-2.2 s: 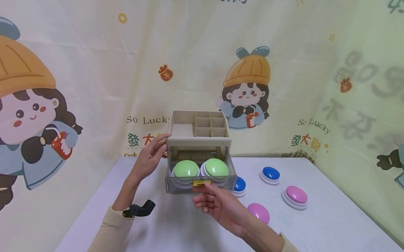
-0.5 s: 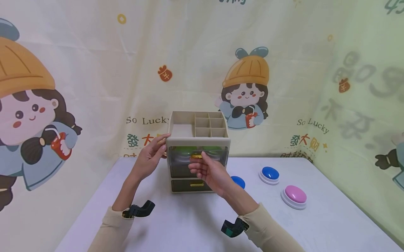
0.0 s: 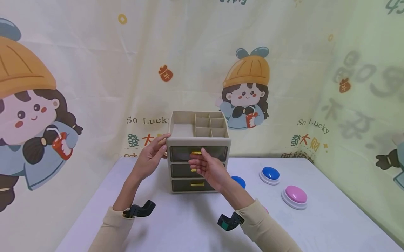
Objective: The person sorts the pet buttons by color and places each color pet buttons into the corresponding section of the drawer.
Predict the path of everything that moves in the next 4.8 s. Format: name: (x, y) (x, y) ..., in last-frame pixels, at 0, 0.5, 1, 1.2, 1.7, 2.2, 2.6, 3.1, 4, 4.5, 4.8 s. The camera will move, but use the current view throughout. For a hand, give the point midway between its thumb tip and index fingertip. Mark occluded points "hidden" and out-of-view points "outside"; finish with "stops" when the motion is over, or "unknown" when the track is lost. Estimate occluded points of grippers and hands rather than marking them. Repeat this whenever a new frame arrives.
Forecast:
translucent drawer with gold handle: (196, 170) (196, 170) (196, 170) (196, 170) (198, 171) (198, 170) (198, 171) (198, 175) (197, 186) (198, 190) (197, 192)
right hand: (196, 154) (193, 164) (194, 172) (194, 174) (195, 174) (197, 172) (197, 172) (197, 177) (196, 193) (197, 200) (196, 205)

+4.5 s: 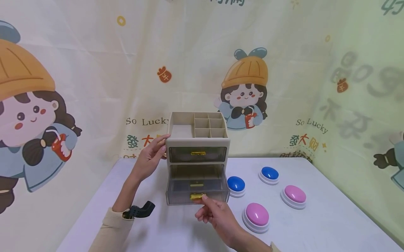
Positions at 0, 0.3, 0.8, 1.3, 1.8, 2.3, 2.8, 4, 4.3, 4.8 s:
right hand: (197, 200) (196, 205) (192, 221) (200, 228) (213, 229) (228, 221) (237, 194) (233, 186) stops

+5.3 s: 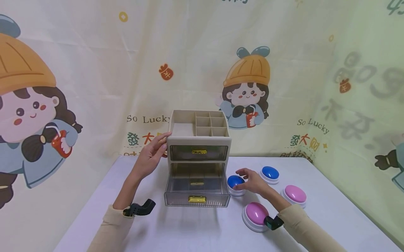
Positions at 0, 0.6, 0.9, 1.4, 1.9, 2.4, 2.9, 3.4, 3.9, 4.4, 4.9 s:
blue pet button: (236, 185) (236, 185) (236, 184) (238, 180) (240, 177) (242, 173) (244, 167) (243, 165) (237, 166) (222, 170) (204, 173)
right hand: (235, 182) (234, 185) (234, 185) (238, 181) (239, 178) (242, 174) (245, 167) (244, 165) (238, 166) (222, 170) (204, 171)

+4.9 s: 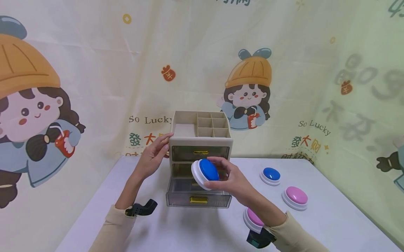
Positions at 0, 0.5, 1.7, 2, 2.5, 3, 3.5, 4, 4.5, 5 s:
blue pet button: (206, 173) (198, 174) (188, 183) (186, 188) stops
right hand: (205, 171) (196, 172) (184, 183) (184, 182) (189, 174) (196, 172) (207, 171) (221, 171) (233, 168) (239, 167)

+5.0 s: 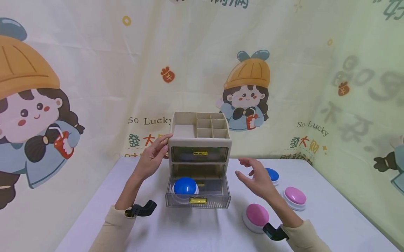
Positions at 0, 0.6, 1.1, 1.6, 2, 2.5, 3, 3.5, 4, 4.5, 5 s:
blue pet button: (271, 176) (271, 176) (271, 176) (271, 176) (271, 176) (271, 176) (269, 174) (269, 174) (269, 174) (267, 168) (264, 168)
right hand: (238, 167) (249, 165) (258, 167) (268, 165) (270, 168) (270, 169) (269, 169) (270, 173) (271, 174) (269, 168) (265, 167)

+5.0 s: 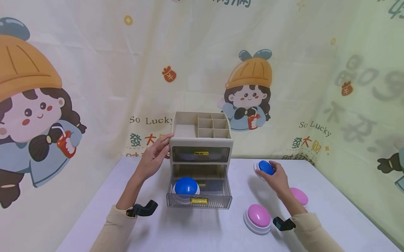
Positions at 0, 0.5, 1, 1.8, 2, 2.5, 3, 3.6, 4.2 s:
blue pet button: (264, 169) (262, 169) (258, 171) (253, 172) (252, 172) (245, 173) (237, 177) (226, 176) (218, 174)
right hand: (266, 168) (263, 169) (259, 169) (254, 169) (253, 169) (246, 171) (234, 179) (223, 176) (215, 175)

